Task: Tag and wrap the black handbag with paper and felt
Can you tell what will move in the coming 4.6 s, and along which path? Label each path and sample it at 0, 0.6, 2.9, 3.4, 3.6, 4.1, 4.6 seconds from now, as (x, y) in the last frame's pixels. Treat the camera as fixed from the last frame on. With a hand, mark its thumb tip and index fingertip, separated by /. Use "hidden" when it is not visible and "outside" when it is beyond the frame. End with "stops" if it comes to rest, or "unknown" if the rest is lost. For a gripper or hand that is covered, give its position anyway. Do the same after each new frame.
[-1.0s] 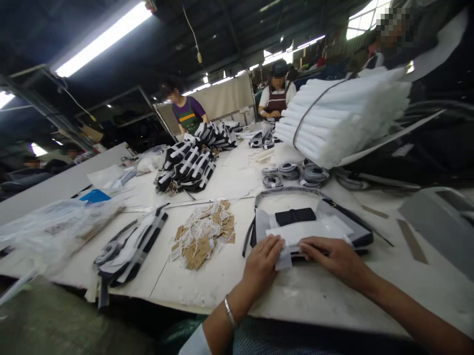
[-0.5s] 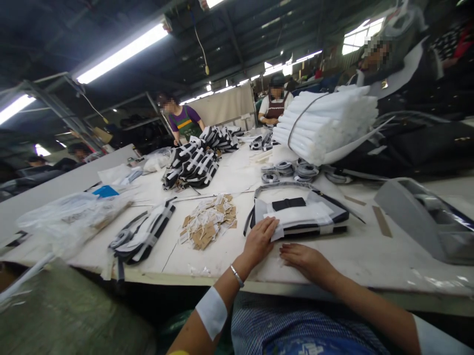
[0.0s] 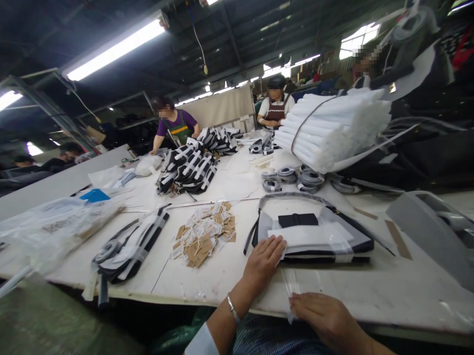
piece of clear tape: (290, 293) (290, 296) hidden (276, 231) (276, 231) hidden hidden

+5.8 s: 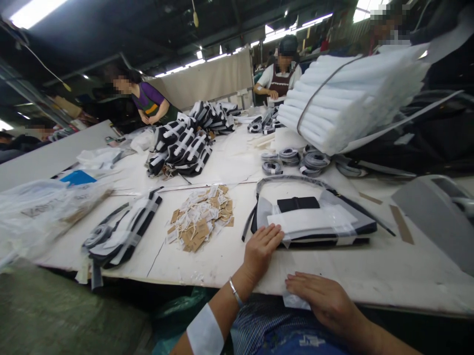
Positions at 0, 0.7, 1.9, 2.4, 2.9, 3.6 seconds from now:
piece of clear tape: (295, 298) (282, 229) hidden hidden hidden hidden
left hand: (276, 242)/(286, 235) (277, 241)/(283, 236) (267, 240)/(284, 234) (283, 236)/(285, 233) (269, 241)/(284, 232) (271, 241)/(286, 233)
right hand: (311, 290)/(288, 287) (279, 219)/(278, 224) (441, 207)/(429, 204) unknown

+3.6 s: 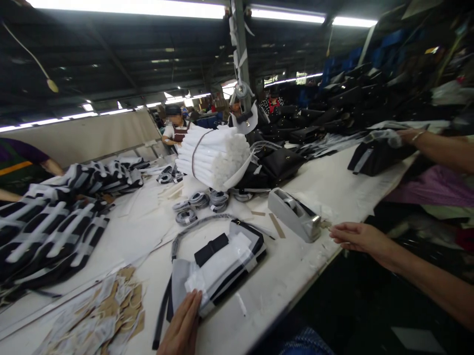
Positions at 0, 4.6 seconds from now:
right hand: (332, 229)/(329, 234) (323, 230)/(319, 231)

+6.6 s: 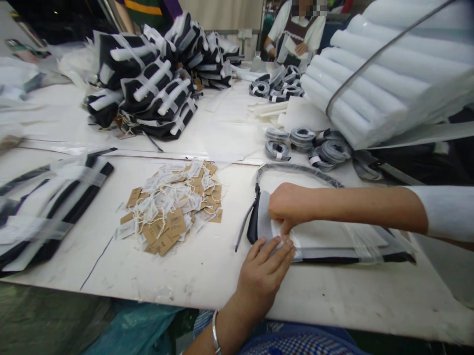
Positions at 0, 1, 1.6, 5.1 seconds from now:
black handbag with white felt wrapping: (330, 229) (330, 229) (330, 229) outside
strip of clear tape: (285, 237) (279, 217) (279, 220) hidden
right hand: (283, 231)/(285, 221) (274, 206)/(270, 195) (277, 216)/(270, 202) (382, 302)/(333, 256)

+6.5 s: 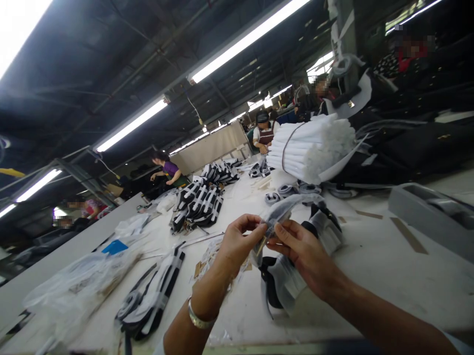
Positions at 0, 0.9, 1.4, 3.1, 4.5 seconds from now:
black handbag with white felt wrapping: (300, 258) (301, 254) (308, 253) (306, 249) (304, 262)
coiled wrapped shoulder strap: (276, 229) (282, 229) (278, 227) (290, 228) (288, 225)
small paper strip: (369, 214) (369, 214) (369, 214) (280, 254) (296, 237)
left hand: (270, 224)/(264, 224) (276, 225)/(269, 215) (273, 223)/(264, 216) (295, 235)/(281, 220) (284, 224)/(275, 217)
right hand: (275, 224)/(272, 227) (334, 223)/(329, 226) unknown

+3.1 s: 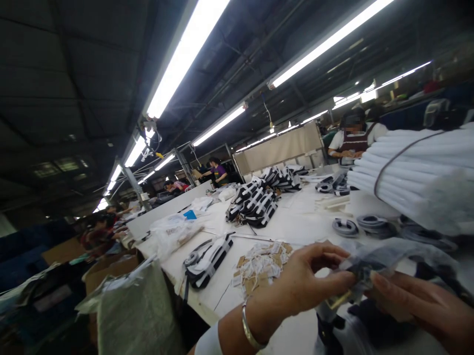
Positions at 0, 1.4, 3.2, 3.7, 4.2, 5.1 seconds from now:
black handbag with white felt wrapping: (389, 316) (381, 329) (393, 333) (405, 332) (399, 323) (378, 325)
coiled wrapped shoulder strap: (367, 276) (363, 271) (373, 267) (354, 263) (356, 265) (361, 267)
small paper strip: (342, 299) (374, 292) (360, 270) (349, 269) (349, 272) (355, 271)
left hand: (372, 289)/(354, 261) (358, 268)/(345, 253) (367, 278)/(359, 263) (364, 272)/(338, 253) (361, 273)/(337, 256) (361, 278)/(345, 259)
right hand: (365, 275)/(361, 283) (400, 278)/(364, 269) (373, 273)/(352, 258) outside unknown

